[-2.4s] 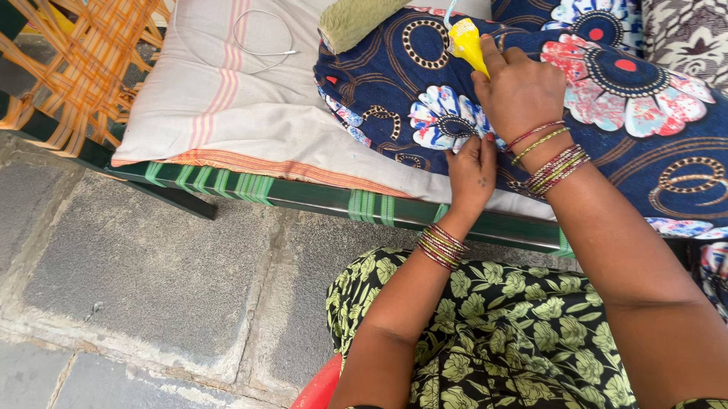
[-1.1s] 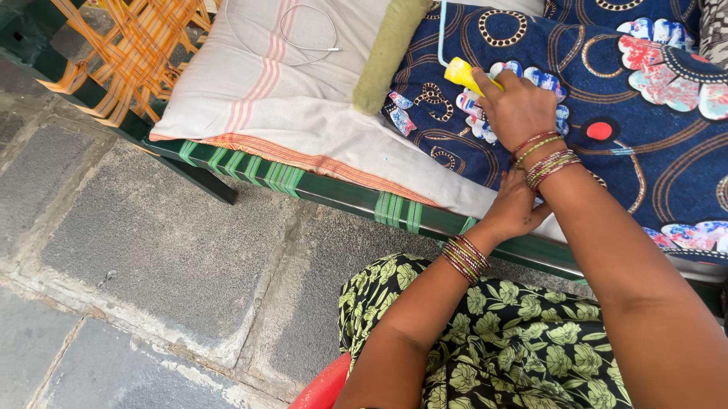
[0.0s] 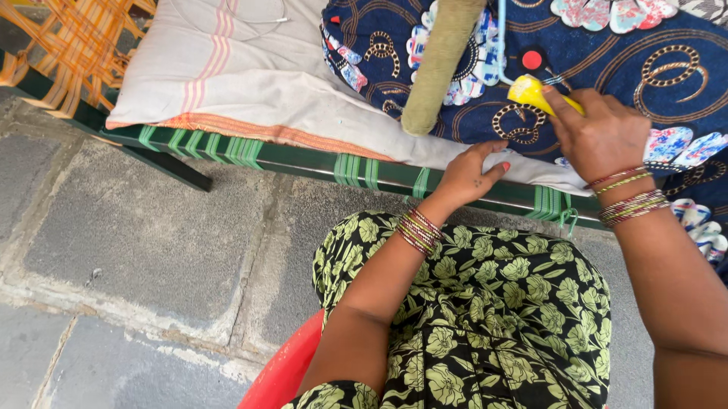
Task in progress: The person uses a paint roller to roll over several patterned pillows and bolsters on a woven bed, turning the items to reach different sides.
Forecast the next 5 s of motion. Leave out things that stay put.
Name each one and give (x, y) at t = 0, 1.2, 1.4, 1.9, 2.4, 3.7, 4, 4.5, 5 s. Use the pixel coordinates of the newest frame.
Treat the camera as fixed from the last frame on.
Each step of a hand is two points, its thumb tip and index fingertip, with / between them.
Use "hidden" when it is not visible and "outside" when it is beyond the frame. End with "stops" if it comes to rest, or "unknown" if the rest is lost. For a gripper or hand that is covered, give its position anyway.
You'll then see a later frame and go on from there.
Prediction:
paint roller with yellow handle: (500, 68) (608, 123) (634, 128) (693, 147) outside (409, 18) (433, 16) (388, 9) (382, 14)
navy floral bolster: (535, 68) (510, 61) (508, 65) (499, 65) (496, 63) (565, 58) (540, 72) (510, 63) (504, 68)
left hand: (507, 166)/(503, 143) (470, 114)/(457, 115) (482, 114)/(462, 117) (630, 173)/(615, 132) (631, 162)/(614, 130) (528, 164)/(509, 115) (473, 127)/(446, 91) (392, 94)/(382, 66) (329, 90)/(320, 82)
right hand: (551, 117)/(547, 95) outside outside outside outside (511, 81)/(511, 50) (453, 63)/(456, 28) (393, 53)/(403, 11) (383, 60)/(397, 16)

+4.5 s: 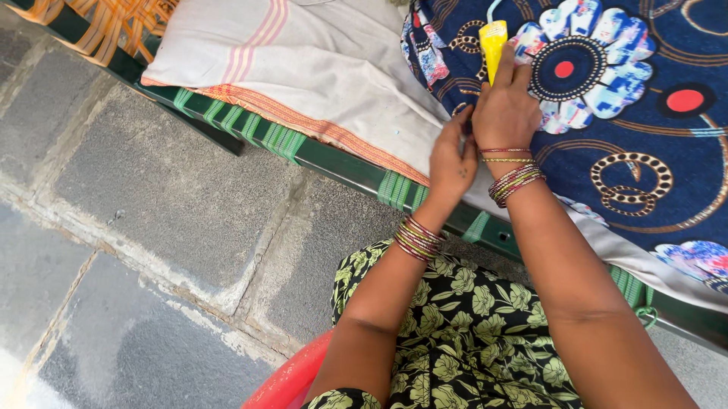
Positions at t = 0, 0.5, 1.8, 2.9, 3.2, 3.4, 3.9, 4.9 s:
paint roller with yellow handle: (493, 34) (482, 34) (480, 42) (486, 46) (497, 58) (520, 70) (598, 97) (631, 117)
navy floral bolster: (626, 119) (615, 123) (615, 123) (615, 123) (633, 127) (642, 124) (555, 178) (559, 164)
left hand: (470, 138)/(468, 104) (394, 107)/(385, 95) (398, 131)/(394, 131) (435, 135)/(436, 144) (498, 138)/(497, 144) (486, 124)/(496, 132) (420, 105)/(436, 111) (541, 194)/(524, 177)
right hand: (484, 87)/(513, 42) (468, 89)/(500, 42) (469, 94)/(499, 48) (477, 101)/(508, 54) (494, 119)/(520, 69) (515, 125)/(543, 77) (581, 171)/(621, 114) (607, 173)/(639, 129)

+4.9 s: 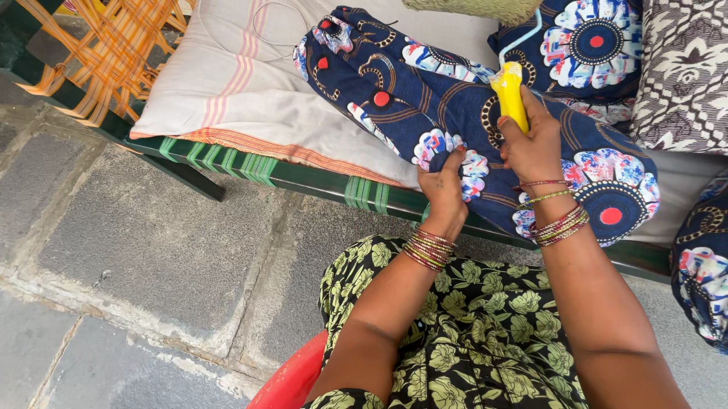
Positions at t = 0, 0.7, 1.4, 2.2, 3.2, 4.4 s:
paint roller with yellow handle: (507, 77) (391, 50) (282, 115) (234, 77) (353, 49) (571, 11)
navy floral bolster: (472, 125) (342, 110) (283, 143) (243, 132) (220, 106) (220, 106)
navy floral square cushion: (580, 48) (580, 48) (580, 48) (580, 48) (580, 48) (574, 8)
left hand: (463, 149)/(449, 140) (297, 88)/(274, 68) (255, 148)/(226, 134) (302, 203)/(255, 165) (381, 168)/(359, 144) (515, 83)/(515, 105)
right hand: (502, 120)/(517, 87) (391, 94)/(399, 54) (296, 160)/(299, 125) (313, 173)/(313, 140) (402, 166)/(412, 132) (551, 134)/(577, 109)

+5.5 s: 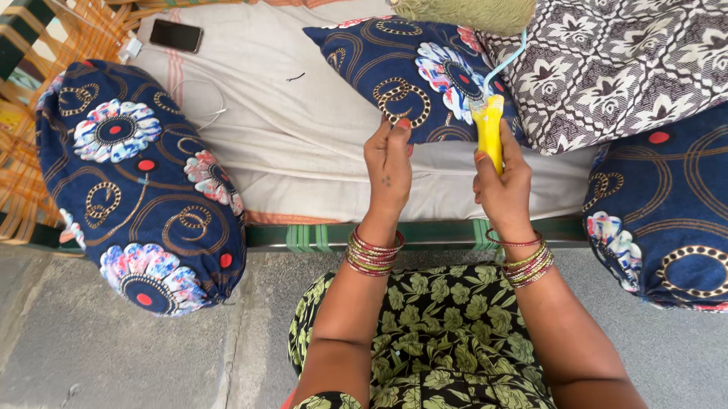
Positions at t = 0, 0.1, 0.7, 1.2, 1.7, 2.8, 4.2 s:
paint roller with yellow handle: (472, 14) (459, 28) (387, 88) (313, 151) (303, 152) (342, 180) (416, 255)
navy floral square cushion: (419, 77) (409, 108) (403, 196) (400, 194) (385, 196) (398, 202) (404, 216)
left hand: (400, 119)/(416, 124) (387, 157)/(401, 163) (339, 217)/(322, 218) (348, 227)/(328, 225) (344, 227)/(325, 223) (308, 258)/(331, 242) (304, 268)/(328, 235)
right hand: (478, 154)/(498, 121) (472, 164)/(491, 129) (433, 199)/(444, 166) (378, 213)/(373, 184) (362, 200)/(357, 173) (409, 260)/(405, 226) (511, 363)/(509, 323)

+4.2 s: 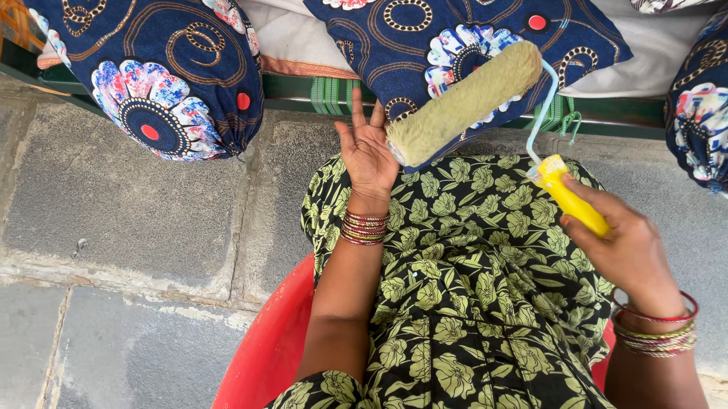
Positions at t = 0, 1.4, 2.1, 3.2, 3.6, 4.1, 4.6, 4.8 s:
paint roller with yellow handle: (469, 103) (453, 76) (388, 20) outside outside outside outside outside
navy floral square cushion: (469, 40) (468, 39) (472, 28) (464, 15) (465, 17) (469, 15) (465, 23) (467, 23)
left hand: (331, 120)/(359, 85) (326, 121)/(362, 86) (331, 123)/(366, 96) (378, 93)/(388, 96) (368, 94)/(391, 95) (370, 96)/(391, 103) (368, 101)/(387, 106) (366, 102)/(386, 110)
right hand: (562, 221)/(570, 179) (569, 179)/(572, 139) (493, 107)/(494, 71) (403, 40)/(400, 10) (395, 31)/(394, 3) (413, 44)/(412, 13) (461, 69)/(462, 38) (481, 83)/(483, 51)

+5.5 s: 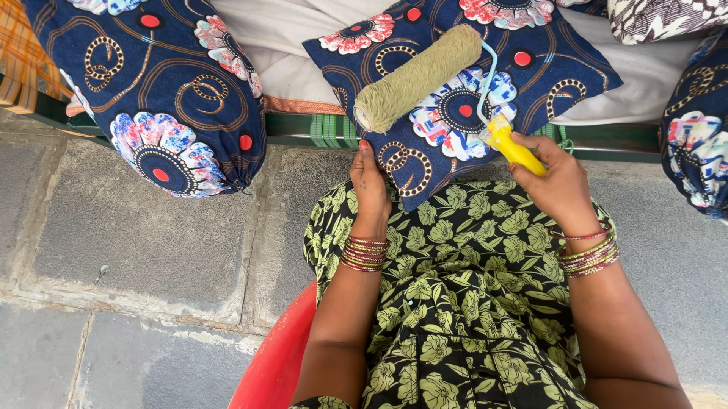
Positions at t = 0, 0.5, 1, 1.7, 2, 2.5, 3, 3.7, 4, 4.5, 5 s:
paint roller with yellow handle: (421, 78) (446, 103) (479, 135) (514, 172) (528, 168) (519, 144) (484, 108) (438, 55) (422, 32) (393, 8) (382, 3)
navy floral square cushion: (457, 80) (457, 83) (455, 84) (460, 82) (461, 79) (441, 98) (436, 100) (443, 102) stops
left hand: (362, 144)/(381, 146) (366, 147)/(387, 142) (368, 147)/(385, 152) (412, 157)/(421, 155) (410, 156)/(412, 160) (349, 184)/(356, 166) (406, 177)/(424, 180) (466, 163)/(463, 162) (470, 163)/(468, 159) stops
right hand: (513, 167)/(516, 139) (540, 197)/(545, 166) (576, 238)/(583, 208) (622, 272)/(629, 238) (645, 278)/(657, 244) (629, 254)/(641, 227) (586, 211)/(592, 181) (532, 137)/(539, 111) (511, 109)/(518, 84) (474, 69)/(479, 47) (456, 58)/(461, 36)

